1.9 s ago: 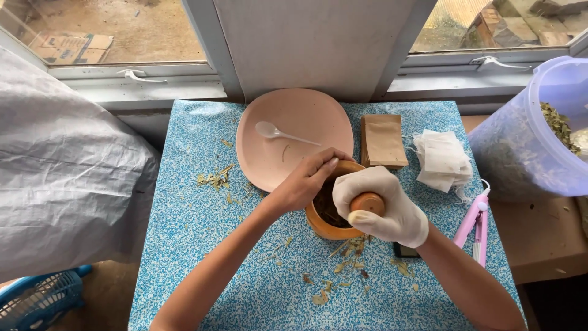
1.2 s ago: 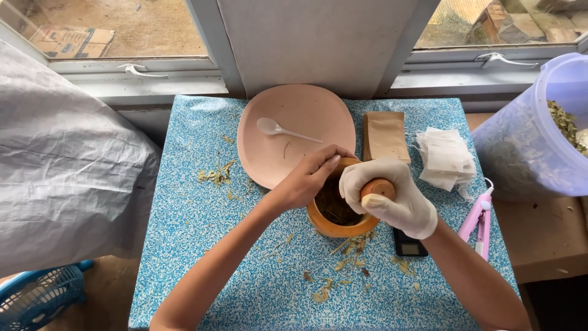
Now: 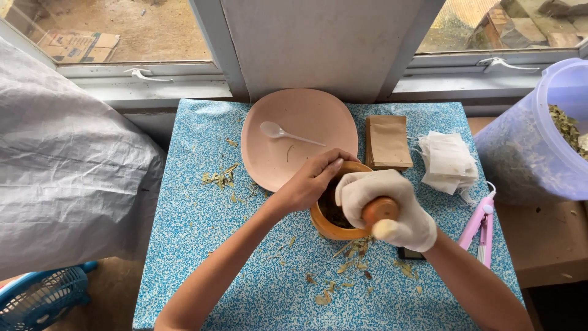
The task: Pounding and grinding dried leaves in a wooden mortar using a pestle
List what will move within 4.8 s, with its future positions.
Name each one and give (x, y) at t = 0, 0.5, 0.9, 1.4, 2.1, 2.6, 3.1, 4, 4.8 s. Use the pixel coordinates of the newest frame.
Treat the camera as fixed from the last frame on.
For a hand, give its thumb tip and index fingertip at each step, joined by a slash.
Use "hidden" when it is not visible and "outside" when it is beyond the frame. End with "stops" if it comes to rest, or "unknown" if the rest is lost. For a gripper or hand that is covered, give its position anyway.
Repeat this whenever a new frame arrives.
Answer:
right hand: (383, 243)/(356, 226) (426, 215)/(380, 209) (395, 229)/(366, 219) (354, 229)/(351, 219) (387, 243)/(363, 229) (352, 237)/(350, 219) (356, 234)/(353, 215) (379, 241)/(364, 221) (367, 234)/(358, 216)

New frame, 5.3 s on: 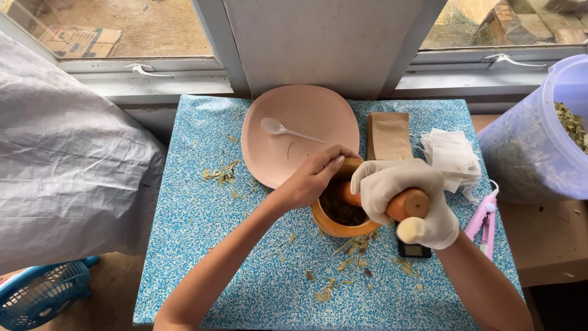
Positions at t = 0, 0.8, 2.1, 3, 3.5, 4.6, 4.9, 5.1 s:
wooden pestle: (386, 200) (375, 205) (373, 199) (368, 193) (374, 188) (368, 203) (377, 190) (373, 197)
right hand: (401, 244)/(382, 217) (380, 249)/(360, 221) (396, 221)/(363, 210) (348, 220)/(354, 209) (374, 210)/(363, 205) (348, 226)/(356, 219) (358, 200)/(369, 201) (352, 189)/(368, 202)

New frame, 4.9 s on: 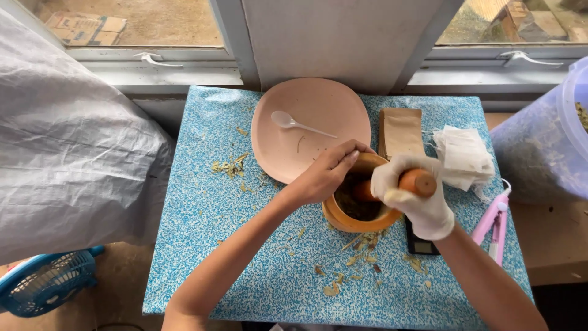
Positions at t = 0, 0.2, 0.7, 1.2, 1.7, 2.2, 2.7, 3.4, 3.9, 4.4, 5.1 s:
wooden pestle: (396, 186) (393, 193) (394, 204) (392, 198) (397, 199) (399, 209) (393, 201) (412, 199) (397, 185) (393, 198) (400, 194)
right hand: (377, 195)/(386, 197) (372, 183)/(388, 198) (348, 208)/(365, 216) (363, 210)/(378, 221) (369, 194)/(385, 210) (369, 213)/(387, 230) (355, 199)/(365, 212) (378, 198)/(394, 213) (365, 186)/(377, 198) (360, 199)/(370, 212) (370, 191)/(372, 197)

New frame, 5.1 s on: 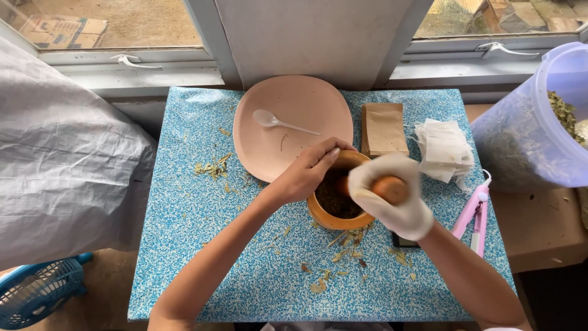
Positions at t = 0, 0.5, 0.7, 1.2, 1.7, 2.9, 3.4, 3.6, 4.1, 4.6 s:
wooden pestle: (375, 188) (372, 194) (385, 195) (368, 186) (371, 195) (371, 193) (382, 188) (364, 182) (387, 175) (369, 188)
right hand: (345, 188)/(349, 193) (338, 198)/(351, 210) (356, 206)/(373, 218) (339, 198)/(351, 204) (327, 195)/(342, 203) (342, 185)/(359, 205) (347, 187)/(362, 197) (325, 183)/(340, 194) (365, 167)/(383, 192) (345, 185)/(361, 204)

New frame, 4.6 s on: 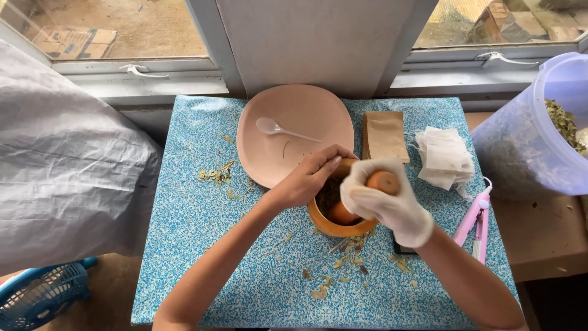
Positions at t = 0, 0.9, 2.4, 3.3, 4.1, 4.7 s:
wooden pestle: (367, 195) (359, 199) (368, 195) (365, 205) (366, 206) (376, 183)
right hand: (342, 192)/(358, 210) (318, 203)/(337, 209) (332, 199)/(345, 200) (328, 211)/(349, 222) (331, 213)/(351, 223) (353, 183)/(366, 200)

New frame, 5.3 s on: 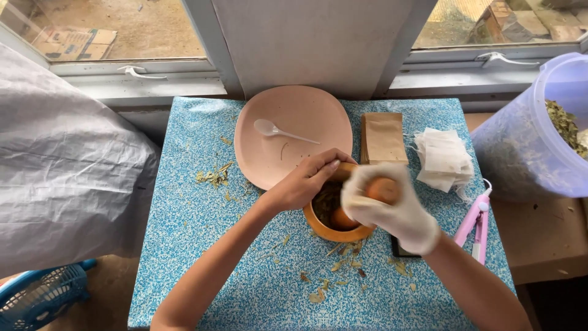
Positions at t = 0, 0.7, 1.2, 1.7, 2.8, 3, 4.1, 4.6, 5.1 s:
wooden pestle: (367, 201) (360, 198) (368, 207) (371, 211) (355, 217) (354, 222) (352, 213) (372, 186) (367, 205)
right hand: (335, 205)/(350, 216) (328, 197)/(346, 208) (325, 198)/(346, 214) (347, 206)/(360, 227) (318, 228)/(343, 238) (315, 229)/(340, 238) (313, 215)/(336, 223) (339, 187)/(356, 201) (338, 201)/(360, 223)

